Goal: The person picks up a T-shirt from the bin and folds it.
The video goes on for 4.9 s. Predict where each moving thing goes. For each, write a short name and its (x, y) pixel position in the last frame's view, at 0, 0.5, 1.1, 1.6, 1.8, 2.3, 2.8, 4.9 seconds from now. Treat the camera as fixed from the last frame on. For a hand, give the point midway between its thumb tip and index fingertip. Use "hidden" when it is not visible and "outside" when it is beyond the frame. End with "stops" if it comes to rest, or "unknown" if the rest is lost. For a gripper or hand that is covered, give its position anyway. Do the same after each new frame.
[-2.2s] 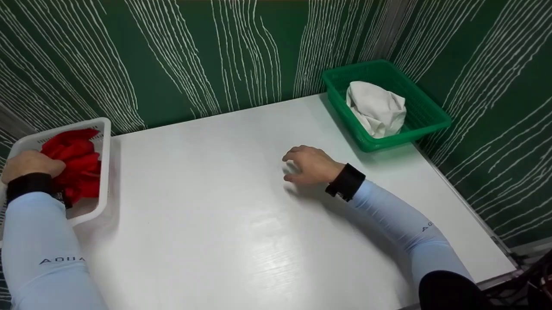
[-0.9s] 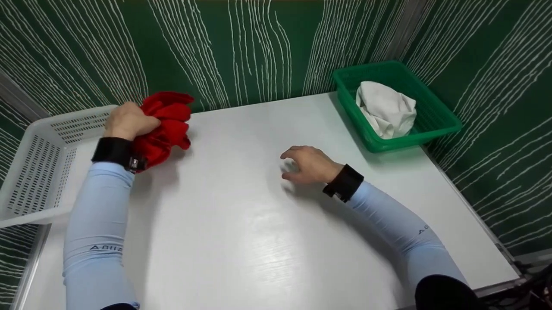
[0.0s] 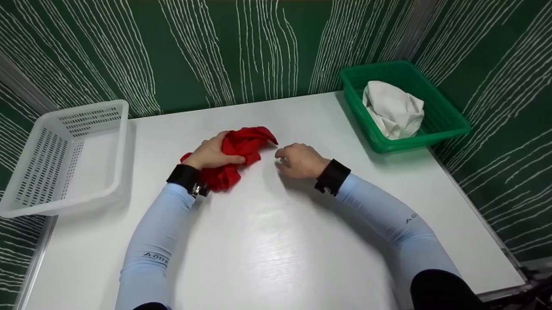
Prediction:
red T-shirt: (235, 155) (244, 160) (242, 143) (246, 130) (240, 120) (243, 135) (249, 166) (254, 175)
left hand: (245, 143) (250, 145) (231, 116) (187, 117) (171, 101) (201, 105) (259, 126) (194, 158)
right hand: (289, 159) (280, 132) (298, 106) (320, 88) (325, 75) (301, 94) (261, 136) (321, 140)

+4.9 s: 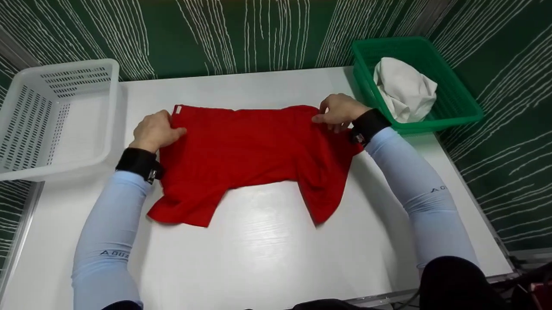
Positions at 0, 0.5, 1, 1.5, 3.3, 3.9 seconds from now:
red T-shirt: (254, 151) (252, 152) (246, 140) (245, 160) (245, 129) (249, 127)
left hand: (191, 129) (193, 130) (198, 112) (202, 137) (202, 80) (222, 132)
right hand: (326, 119) (317, 119) (317, 104) (315, 131) (344, 54) (318, 124)

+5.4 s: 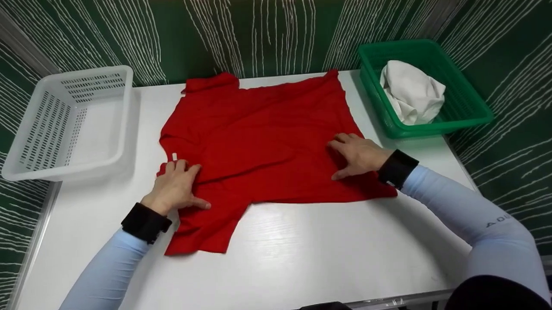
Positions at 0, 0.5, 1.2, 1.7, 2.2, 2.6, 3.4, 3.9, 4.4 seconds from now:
red T-shirt: (261, 146) (260, 148) (262, 145) (265, 128) (268, 134) (274, 126) (266, 149) (265, 140) (266, 144)
left hand: (215, 184) (223, 229) (210, 195) (249, 171) (253, 139) (265, 157) (231, 130) (232, 168) unknown
right hand: (342, 160) (346, 170) (347, 171) (333, 144) (288, 163) (302, 138) (321, 124) (321, 138) (329, 130)

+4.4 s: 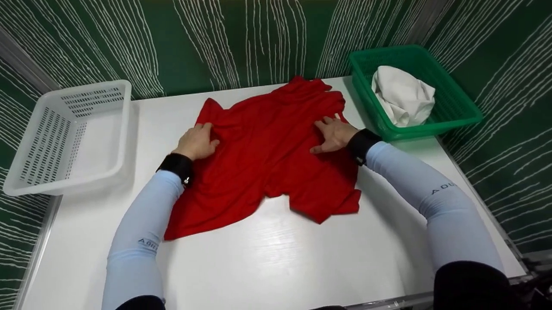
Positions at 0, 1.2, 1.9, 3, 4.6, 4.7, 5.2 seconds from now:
right hand: (324, 135) (343, 147) (357, 203) (318, 192) (365, 227) (364, 224) (354, 190)

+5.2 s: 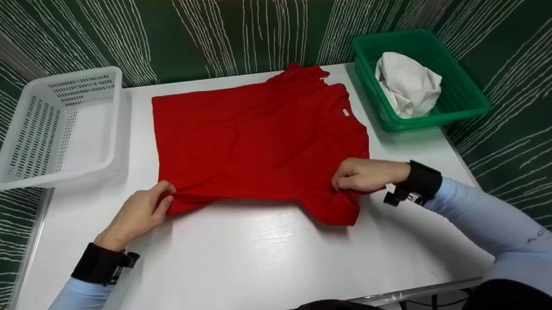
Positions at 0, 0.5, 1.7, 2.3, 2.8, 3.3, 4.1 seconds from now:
red T-shirt: (261, 142) (260, 129) (259, 138) (260, 138) (260, 141) (265, 156) (268, 161)
left hand: (184, 195) (164, 139) (175, 162) (175, 170) (174, 185) (171, 197) (202, 183)

